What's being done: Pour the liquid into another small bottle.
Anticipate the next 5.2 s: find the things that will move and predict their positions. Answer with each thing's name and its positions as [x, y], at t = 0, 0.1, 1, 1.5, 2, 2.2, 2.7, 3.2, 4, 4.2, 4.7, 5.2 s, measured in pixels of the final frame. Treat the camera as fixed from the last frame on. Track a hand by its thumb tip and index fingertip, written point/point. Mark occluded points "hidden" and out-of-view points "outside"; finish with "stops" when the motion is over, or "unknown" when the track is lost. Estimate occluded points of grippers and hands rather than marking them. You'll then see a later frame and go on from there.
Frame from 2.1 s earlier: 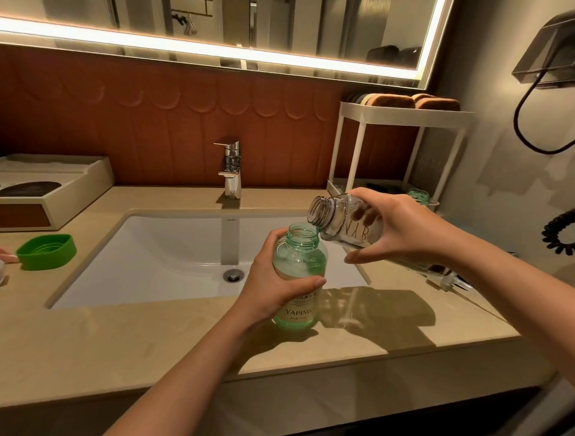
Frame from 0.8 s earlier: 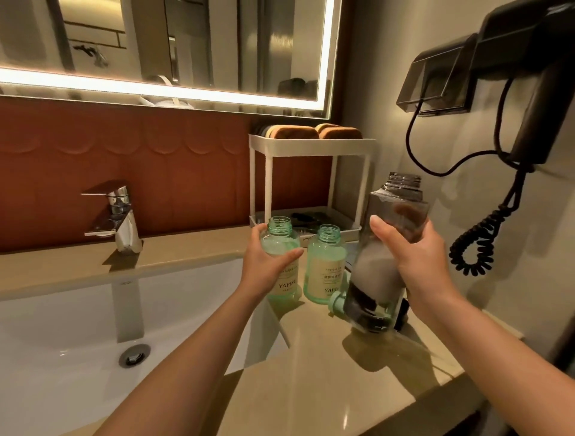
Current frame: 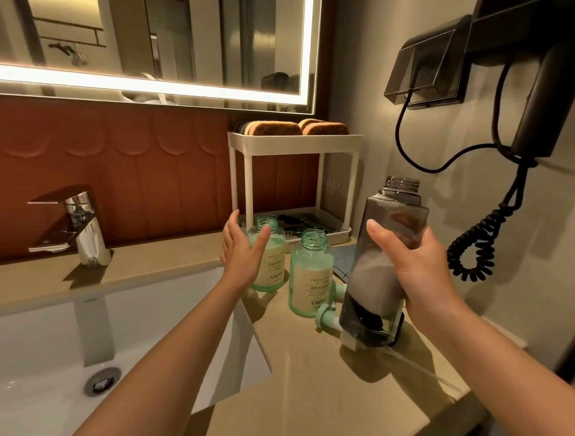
tall clear gray bottle: [385, 265] [387, 266] [408, 279] [388, 344] [342, 428] [338, 430] [348, 357] [353, 337] [355, 328] [356, 327] [357, 320] [357, 315]
small green soap bottle: [311, 276] [311, 276] [305, 275] [258, 353] [224, 414] [229, 406] stops
left hand: [269, 222]/[238, 207] [279, 222]/[249, 206] [333, 264]/[296, 231] [303, 368]/[260, 292] outside/[203, 345] outside/[207, 349] outside/[205, 360] outside/[204, 362] outside/[204, 357] outside/[204, 359] outside/[204, 360] outside/[206, 361]
right hand: [371, 228]/[382, 214] [374, 229]/[385, 215] [392, 240]/[398, 220] [346, 328]/[357, 253] outside/[294, 316] outside/[282, 334] [270, 420]/[271, 279] [282, 405]/[270, 271] [290, 403]/[265, 268] [292, 404]/[266, 269] [296, 399]/[268, 270] [295, 396]/[267, 270]

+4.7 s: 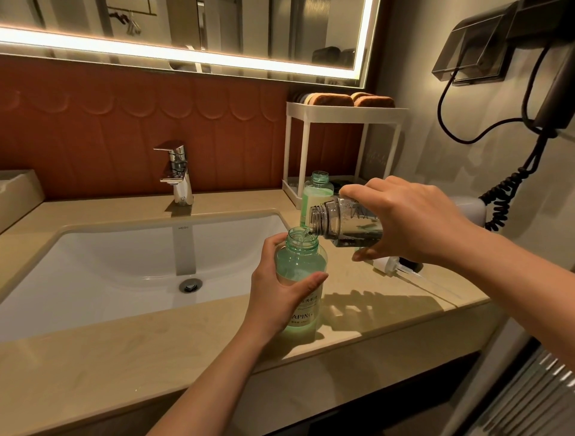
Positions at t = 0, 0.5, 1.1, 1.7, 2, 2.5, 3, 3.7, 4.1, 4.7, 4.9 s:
tall clear gray bottle: [394, 220] [395, 217] [395, 213] [395, 209] [396, 205] [395, 199] [391, 190] [385, 165] [384, 161] [391, 194] [387, 218]
right hand: [352, 263]/[338, 191] [352, 261]/[337, 190] [351, 259]/[336, 188] [352, 257]/[333, 188] [353, 254]/[332, 185] [352, 250]/[328, 184] [348, 244]/[320, 178] [340, 196]/[300, 168] [340, 195]/[302, 170] [343, 244]/[316, 175] [339, 257]/[326, 184]

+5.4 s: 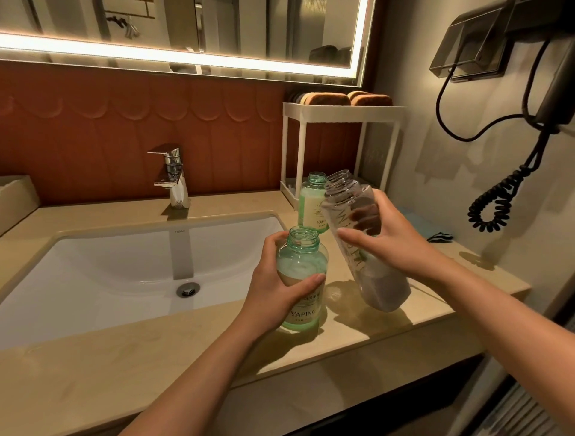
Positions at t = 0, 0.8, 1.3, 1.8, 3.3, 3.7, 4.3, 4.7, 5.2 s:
tall clear gray bottle: hidden [397, 178] [374, 156] [354, 175] [378, 183] stops
small green soap bottle: [301, 280] [317, 228] [320, 227] [321, 227] [333, 279] stops
green and white pump head: [384, 261] [384, 261] [384, 261] [384, 261] [376, 256] [407, 172] [376, 176] [343, 220] [340, 231]
left hand: [329, 279]/[297, 234] [335, 215]/[311, 194] [339, 219]/[315, 193] [342, 216]/[316, 193] [360, 275]/[333, 236] stops
right hand: [336, 231]/[343, 193] [356, 206]/[376, 184] [357, 157]/[382, 146] [341, 182]/[360, 168] [367, 264]/[374, 257] [403, 161]/[404, 168] [373, 174]/[370, 165] [336, 229]/[332, 199] [310, 242]/[326, 201]

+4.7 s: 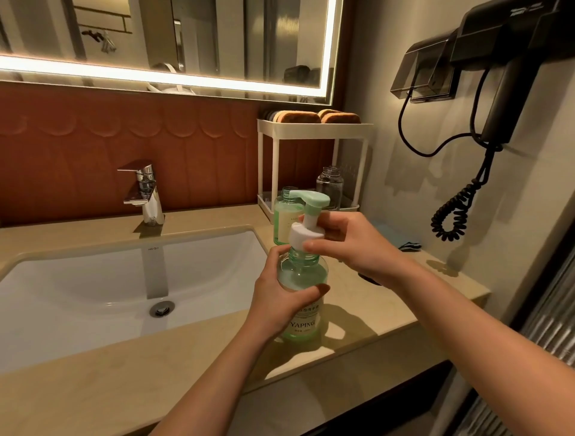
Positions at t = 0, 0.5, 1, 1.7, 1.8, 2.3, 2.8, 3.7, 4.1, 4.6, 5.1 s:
small green soap bottle: [302, 295] [301, 295] [301, 296] [302, 298] [302, 297] [302, 298] [302, 299] [301, 308] [299, 307] [284, 296] [252, 235]
green and white pump head: [306, 236] [304, 247] [302, 252] [303, 253] [303, 253] [304, 254] [305, 252] [305, 259] [303, 259] [282, 248] [248, 197]
left hand: [326, 288]/[299, 251] [325, 291]/[302, 251] [327, 290]/[302, 250] [327, 293]/[302, 254] [327, 293]/[301, 255] [325, 294]/[301, 256] [328, 297]/[303, 254] [318, 309]/[316, 260] [322, 310]/[308, 246] [307, 279]/[289, 244] [269, 219]/[248, 202]
right hand: [301, 245]/[296, 216] [276, 259]/[292, 218] [296, 249]/[297, 229] [296, 254]/[291, 238] [288, 254]/[294, 235] [290, 244]/[283, 235] [277, 252]/[301, 234] [280, 268]/[281, 257] [276, 249]/[283, 252] [307, 236]/[297, 233] [279, 213]/[306, 190]

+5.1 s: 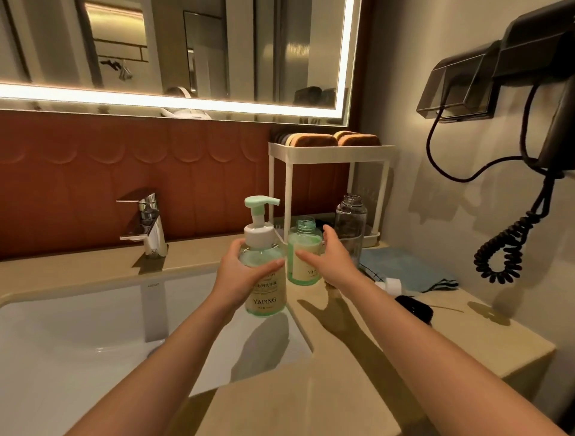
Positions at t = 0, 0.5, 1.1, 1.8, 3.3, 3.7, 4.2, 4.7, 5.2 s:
small green soap bottle: [305, 254] [303, 253] [318, 281] [344, 294] [330, 330] [330, 327] [330, 329] [332, 344] [333, 346]
small green soap bottle: [263, 277] [258, 266] [276, 261] [299, 249] stops
green and white pump head: [260, 235] [253, 228] [275, 224] [300, 217] [305, 220] stops
green and white pump head: [392, 288] [392, 288] [392, 288] [392, 288] [392, 288] [387, 290] [390, 257] [398, 218] [402, 200]
left hand: [284, 259]/[259, 238] [273, 249]/[252, 234] [294, 244]/[270, 228] [313, 234]/[288, 222] [359, 311]/[325, 275] [360, 311]/[324, 274] [356, 313]/[326, 275] [361, 328]/[334, 290] [362, 330]/[335, 290]
right hand: [295, 249]/[324, 221] [289, 240]/[315, 220] [301, 268]/[327, 237] [324, 281]/[340, 251] [374, 286]/[372, 268] [378, 301]/[373, 281] [374, 267]/[370, 251] [392, 203]/[389, 207] [406, 181]/[399, 190]

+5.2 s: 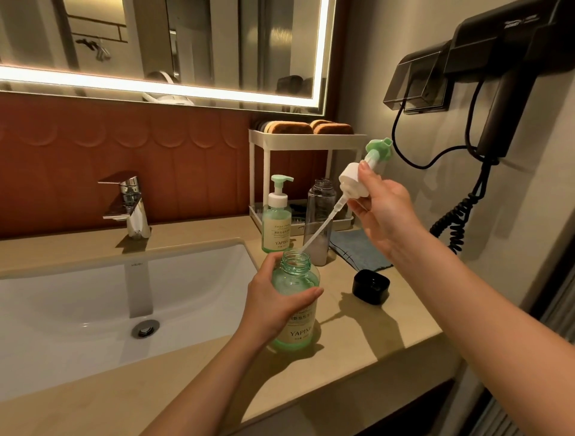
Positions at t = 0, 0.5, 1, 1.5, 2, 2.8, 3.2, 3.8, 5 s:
green and white pump head: [356, 180] [302, 237] [299, 243] [295, 258] [294, 260] [293, 261] [295, 262] [296, 259] [295, 270]
left hand: [320, 291]/[299, 259] [320, 291]/[297, 258] [319, 292]/[295, 256] [319, 295]/[296, 255] [319, 295]/[295, 256] [319, 296]/[296, 258] [321, 297]/[298, 259] [320, 299]/[298, 257] [311, 309]/[308, 258]
right hand: [359, 163]/[355, 172] [291, 232]/[292, 217] [293, 245]/[286, 224] [279, 265]/[280, 227] [290, 257]/[277, 241] [287, 262]/[288, 243] [276, 248]/[277, 229] [269, 259]/[288, 234] [273, 277]/[269, 265]

